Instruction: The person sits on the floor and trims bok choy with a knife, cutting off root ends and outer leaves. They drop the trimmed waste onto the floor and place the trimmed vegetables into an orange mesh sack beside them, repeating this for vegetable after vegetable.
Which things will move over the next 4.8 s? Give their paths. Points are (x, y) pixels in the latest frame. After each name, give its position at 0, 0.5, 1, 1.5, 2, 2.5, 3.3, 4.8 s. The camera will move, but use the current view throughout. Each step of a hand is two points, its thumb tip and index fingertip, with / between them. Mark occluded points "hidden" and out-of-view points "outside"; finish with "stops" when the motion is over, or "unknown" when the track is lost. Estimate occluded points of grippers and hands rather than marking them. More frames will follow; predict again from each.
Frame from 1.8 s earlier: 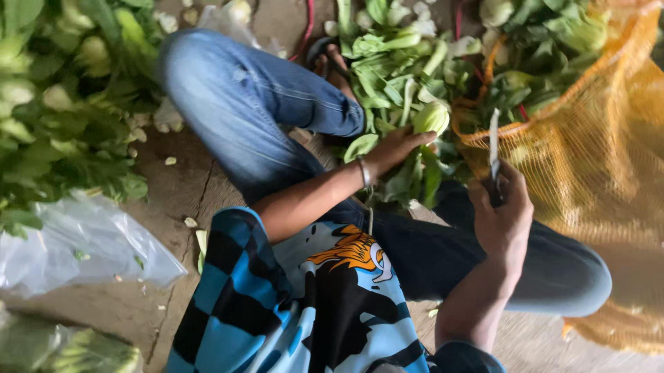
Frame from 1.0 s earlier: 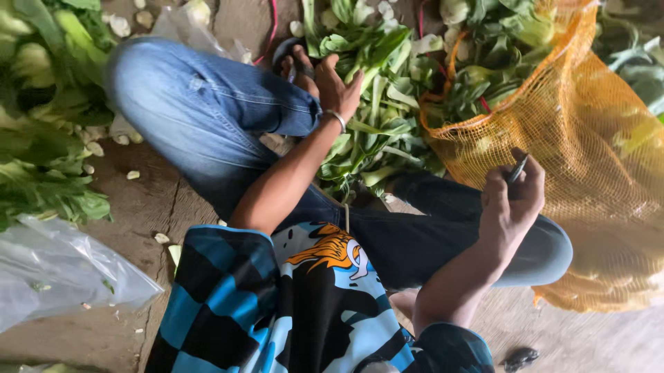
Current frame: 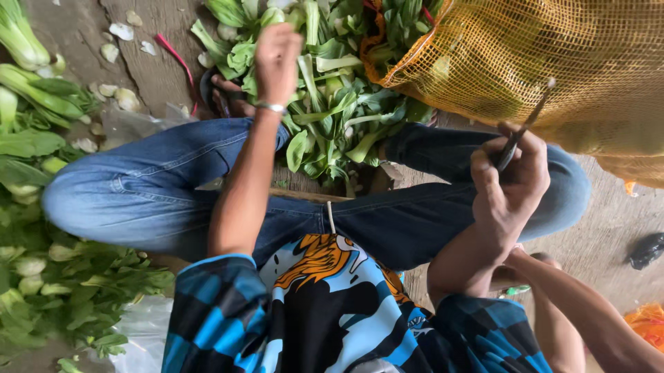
black-handled knife: (522, 130) (542, 183) (496, 158) (381, 146) (369, 143) (360, 158) (387, 137) (452, 100)
leafy bok choy: hidden (394, 28) (359, 20) (308, 66) (311, 93) (338, 134) (322, 165) (307, 82)
left hand: (297, 32)/(290, 20) (373, 54)/(382, 28) (357, 54)/(331, 24) (276, 104)/(262, 55) (334, 109)/(291, 82) (350, 162)/(334, 119) (344, 183)/(326, 146) (301, 89)/(302, 89)
right hand: (481, 157)/(506, 132) (499, 193)/(526, 169) (468, 166)/(493, 137) (375, 170)/(379, 131) (374, 163)/(379, 130) (368, 173)/(376, 138) (390, 155)/(399, 130) (412, 125)/(431, 89)

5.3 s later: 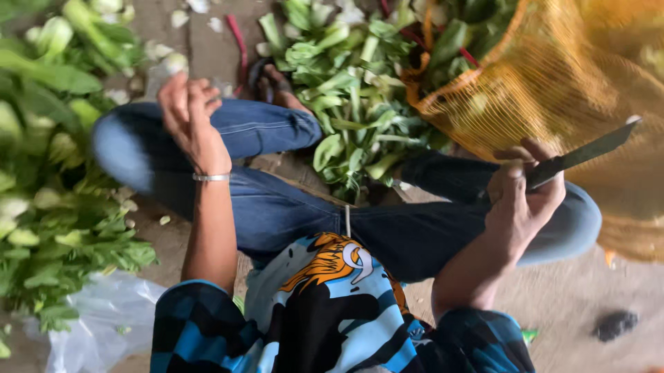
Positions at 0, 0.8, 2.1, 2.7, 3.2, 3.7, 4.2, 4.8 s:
black-handled knife: (571, 161) (627, 269) (579, 162) (569, 161) (423, 170) (399, 175) (398, 188) (390, 194)
large thick bok choy: hidden (433, 53) (342, 105) (335, 120) (355, 132) (368, 142) (375, 151) (372, 157)
left hand: (191, 86)/(181, 70) (415, 113)/(449, 82) (327, 141)/(339, 127) (355, 95)/(324, 77) (350, 152)/(337, 96) (370, 175)/(366, 116) (381, 189)/(381, 116) (375, 189)/(378, 123)
right hand: (517, 160)/(530, 140) (574, 253)/(576, 239) (530, 160)/(537, 148) (522, 160)/(530, 147) (420, 186)/(430, 164) (409, 193)/(427, 174) (419, 208)/(433, 185) (413, 205)/(426, 188)

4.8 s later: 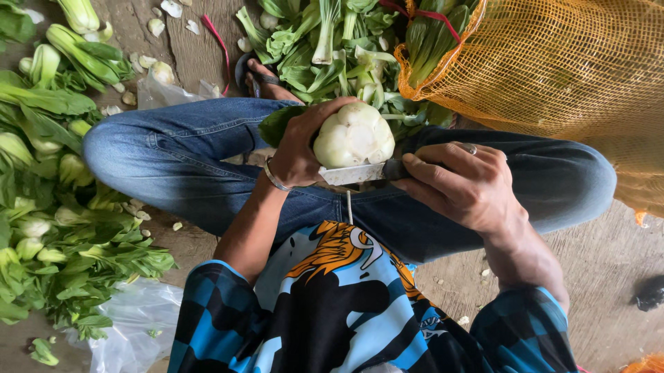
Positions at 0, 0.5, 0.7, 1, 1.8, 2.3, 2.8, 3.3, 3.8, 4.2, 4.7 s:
black-handled knife: (373, 172) (375, 178) (452, 105) (443, 114) (437, 116) (468, 92) (466, 109) (647, 183) (663, 222) (627, 184) (379, 135)
large thick bok choy: (353, 137) (348, 153) (364, 192) (350, 164) (379, 131) (327, 90) hidden hidden hidden hidden hidden
round-stemmed bok choy: hidden hidden hidden hidden hidden hidden hidden hidden hidden (416, 52) (315, 79)
left hand: (361, 169)/(354, 99) (356, 194)/(352, 119) (364, 234)/(376, 160) (356, 205)/(356, 127) (391, 165)/(380, 92) (283, 47)/(290, 51) outside (375, 21)/(374, 22) (440, 56)/(456, 60) (411, 72)/(412, 39) (344, 102)/(307, 57)
right hand: (400, 182)/(409, 160) (405, 174)/(411, 154) (461, 116)/(478, 109) (465, 132)/(480, 123) (410, 154)/(424, 111) (433, 109)/(452, 63) (435, 123)/(449, 84) (586, 174)/(607, 160) (602, 218)/(622, 194) (565, 183)/(578, 158) (394, 142)/(407, 122)

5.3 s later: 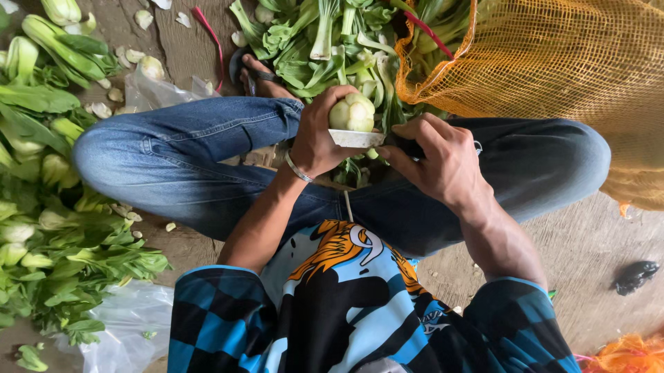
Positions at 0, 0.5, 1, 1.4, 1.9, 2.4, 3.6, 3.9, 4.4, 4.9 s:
black-handled knife: (373, 141) (367, 153) (363, 158) (374, 151) (394, 119) (442, 106) (436, 119) (469, 116) (630, 208) (631, 242)
round-stemmed bok choy: (352, 114) (354, 125) (355, 138) (353, 143) (355, 140) (359, 120) (132, 77) hidden hidden hidden
left hand: (378, 140)/(354, 91) (377, 141)/(358, 101) (383, 167)/(362, 114) (376, 168)/(361, 124) (380, 164)/(357, 116) (373, 139)/(360, 100) (138, 89)/(118, 81) (101, 122)/(68, 107) (399, 77)/(408, 70) (425, 56)/(430, 16)
right hand: (381, 153)/(401, 130) (377, 166)/(396, 143) (376, 171)/(393, 145) (380, 167)/(396, 143) (400, 143)/(420, 118) (409, 131)/(427, 95) (413, 138)/(416, 107) (447, 134)/(464, 105) (598, 194)/(609, 183) (602, 240)/(600, 224)

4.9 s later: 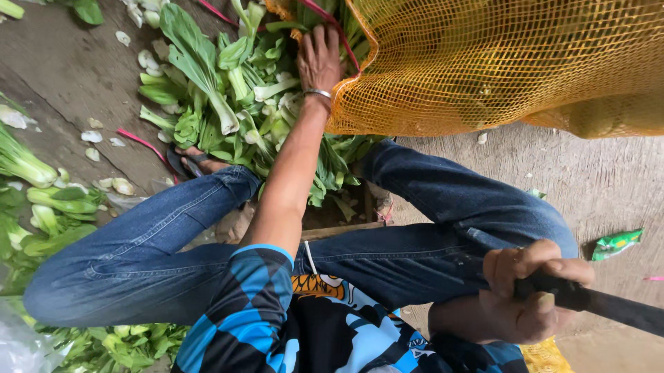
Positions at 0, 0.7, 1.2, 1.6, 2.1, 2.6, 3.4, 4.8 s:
black-handled knife: (591, 300) (473, 240) (507, 257) (511, 295) (366, 238) (322, 238) (315, 234) (290, 228)
long-leaved bok choy: hidden (318, 39) (318, 39) (288, 47) (166, 173) (247, 216) (273, 244) (280, 220)
left hand: (352, 51)/(331, 11) (269, 114)/(247, 94) (337, 86)/(308, 66) (293, 78)/(289, 74) (188, 207)/(205, 160) (260, 241)/(311, 207) (289, 266)/(245, 257) (302, 234)/(258, 206)
right hand: (551, 300)/(557, 270) (419, 243)/(427, 218) (448, 253)/(458, 224) (443, 281)/(453, 250) (329, 242)/(338, 215) (281, 263)/(294, 197) (283, 273)/(288, 215) (281, 247)/(279, 214)

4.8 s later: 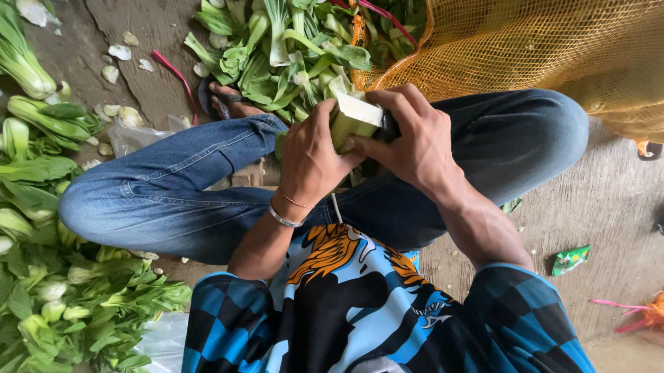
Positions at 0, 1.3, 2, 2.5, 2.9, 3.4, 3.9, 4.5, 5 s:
black-handled knife: (373, 116) (356, 156) (398, 124) (418, 110) (431, 110) (596, 151) (605, 212) (595, 171) (502, 71)
long-leaved bok choy: (351, 122) (342, 135) (326, 145) (209, 80) hidden hidden hidden hidden hidden
large pale bok choy: hidden hidden hidden hidden hidden hidden outside (319, 13) (251, 98)
left hand: (364, 145)/(337, 100) (362, 166)/(345, 112) (350, 166)/(332, 121) (156, 114)/(171, 93) (23, 229)/(16, 201) (343, 50)/(339, 47) (387, 4)/outside (304, 25)/outside (197, 57)/(255, 27)
right hand: (353, 143)/(372, 95) (364, 171)/(387, 140) (402, 140)/(427, 117) (420, 126)/(438, 111) (429, 130)/(452, 112) (616, 166)/(584, 147) (615, 228)/(583, 201) (597, 186)/(564, 168) (468, 83)/(454, 72)

